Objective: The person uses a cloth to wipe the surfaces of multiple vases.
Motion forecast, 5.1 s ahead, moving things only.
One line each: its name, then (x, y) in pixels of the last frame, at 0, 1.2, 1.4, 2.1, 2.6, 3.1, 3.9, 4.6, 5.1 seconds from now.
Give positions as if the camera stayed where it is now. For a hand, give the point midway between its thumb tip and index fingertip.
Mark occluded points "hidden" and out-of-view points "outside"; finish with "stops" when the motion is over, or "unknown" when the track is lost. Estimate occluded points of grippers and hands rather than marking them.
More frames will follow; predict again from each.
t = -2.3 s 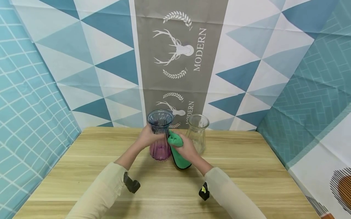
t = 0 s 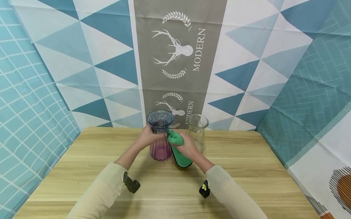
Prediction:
right hand: (168, 137) (171, 144) (171, 140) (169, 130) (168, 135) (169, 142) (169, 132) (169, 136) (169, 141)

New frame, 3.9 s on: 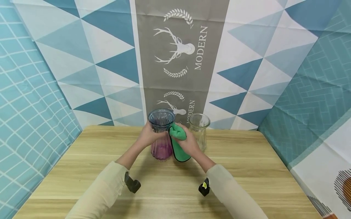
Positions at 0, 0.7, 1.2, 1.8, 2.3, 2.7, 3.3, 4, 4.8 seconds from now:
green cleaning cloth: (179, 142) (180, 146) (181, 151) (179, 144) (178, 143) (180, 149) (180, 147) (178, 142) (181, 150)
right hand: (171, 131) (170, 135) (170, 140) (170, 132) (169, 131) (169, 138) (170, 136) (169, 130) (169, 139)

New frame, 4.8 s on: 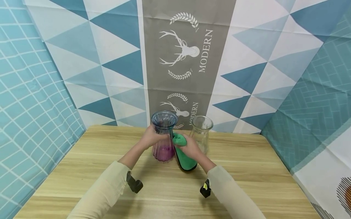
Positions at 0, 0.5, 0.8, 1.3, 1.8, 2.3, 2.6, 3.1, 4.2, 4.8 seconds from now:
green cleaning cloth: (184, 151) (182, 143) (181, 142) (182, 146) (184, 150) (183, 142) (182, 143) (183, 148) (183, 144) (183, 147)
right hand: (172, 140) (173, 131) (173, 130) (172, 135) (173, 139) (174, 130) (173, 131) (172, 137) (173, 132) (173, 136)

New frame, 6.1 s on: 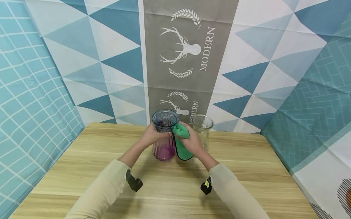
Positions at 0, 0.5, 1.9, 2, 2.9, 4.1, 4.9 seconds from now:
green cleaning cloth: (183, 142) (182, 143) (183, 144) (183, 143) (185, 150) (183, 146) (186, 155)
right hand: (174, 129) (174, 131) (174, 131) (174, 131) (173, 139) (174, 134) (174, 143)

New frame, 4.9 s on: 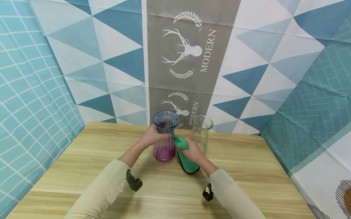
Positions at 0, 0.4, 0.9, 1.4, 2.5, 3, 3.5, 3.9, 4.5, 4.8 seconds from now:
green cleaning cloth: (186, 155) (185, 151) (184, 141) (183, 144) (187, 155) (184, 146) (184, 143) (184, 145) (186, 152) (186, 151)
right hand: (174, 143) (175, 139) (176, 129) (175, 132) (175, 144) (175, 134) (175, 131) (174, 134) (174, 140) (175, 140)

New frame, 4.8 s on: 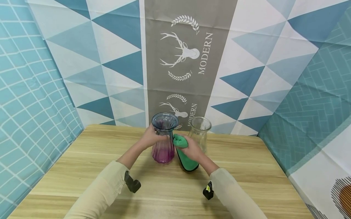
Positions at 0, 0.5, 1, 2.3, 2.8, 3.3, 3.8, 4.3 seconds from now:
green cleaning cloth: (185, 152) (183, 144) (182, 144) (185, 153) (182, 142) (182, 145) (183, 150) (184, 153)
right hand: (173, 141) (174, 132) (173, 132) (173, 142) (173, 130) (173, 133) (172, 139) (172, 142)

